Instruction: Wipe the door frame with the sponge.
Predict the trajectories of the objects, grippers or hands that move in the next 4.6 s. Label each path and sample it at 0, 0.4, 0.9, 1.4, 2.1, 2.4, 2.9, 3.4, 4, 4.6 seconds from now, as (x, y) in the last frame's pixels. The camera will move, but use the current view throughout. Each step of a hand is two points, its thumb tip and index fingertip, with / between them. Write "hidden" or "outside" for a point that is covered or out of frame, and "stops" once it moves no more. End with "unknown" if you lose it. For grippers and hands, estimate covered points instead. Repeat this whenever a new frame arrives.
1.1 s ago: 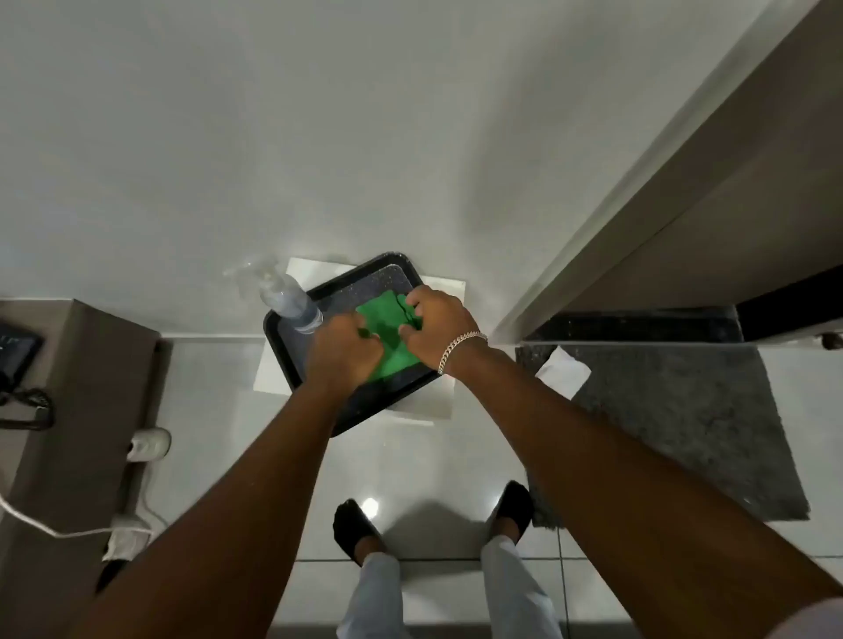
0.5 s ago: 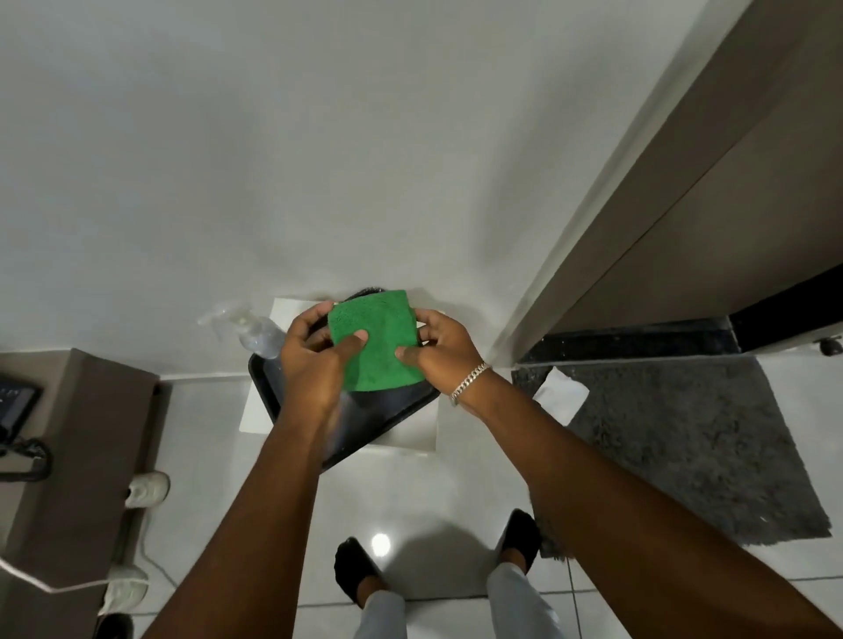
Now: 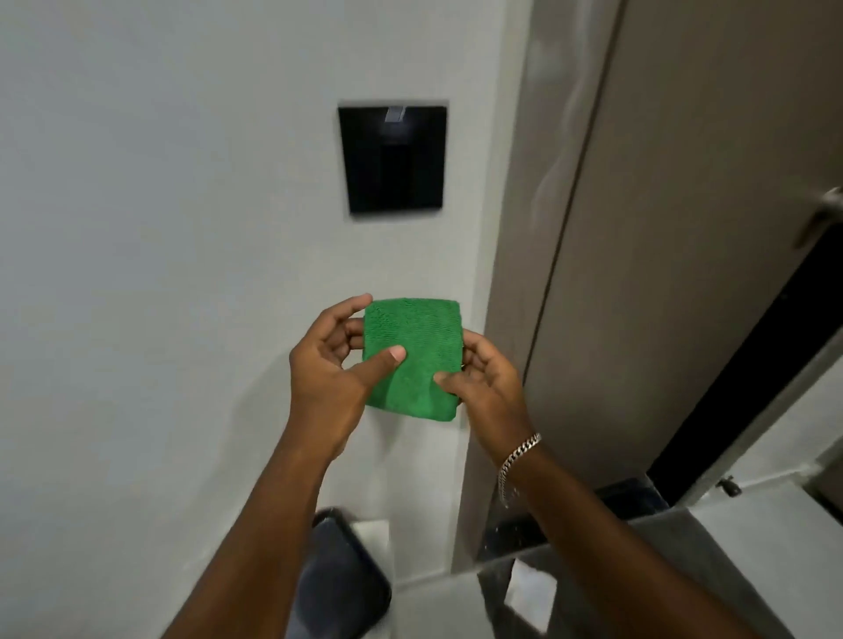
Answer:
green folded sponge cloth: (412, 357) (554, 186) (557, 161) (545, 149) (534, 105) (595, 42) (592, 35) outside outside outside
left hand: (406, 347)/(378, 292) (553, 177)/(534, 110) outside outside outside outside outside outside outside outside
right hand: (445, 370)/(445, 331) (572, 195)/(588, 173) (502, 149)/(562, 100) (493, 141)/(543, 82) (487, 142)/(522, 60) (551, 21)/outside (543, 18)/outside outside outside outside

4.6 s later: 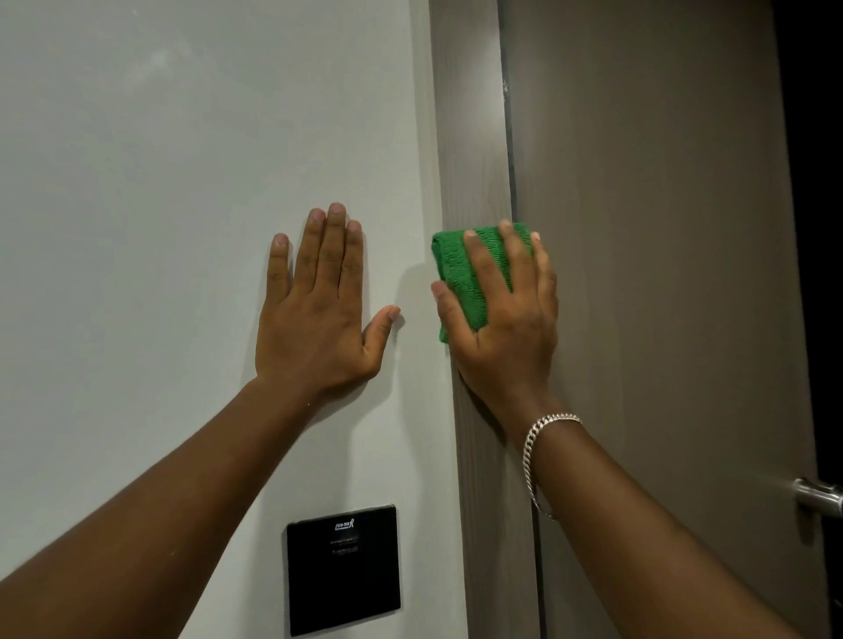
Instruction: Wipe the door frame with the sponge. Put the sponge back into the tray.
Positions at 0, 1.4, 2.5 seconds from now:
green folded sponge cloth: (482, 279) (483, 315) outside
left hand: (392, 303)/(346, 219) (377, 310)/(347, 235) outside
right hand: (440, 296)/(467, 245) (451, 338)/(478, 290) outside

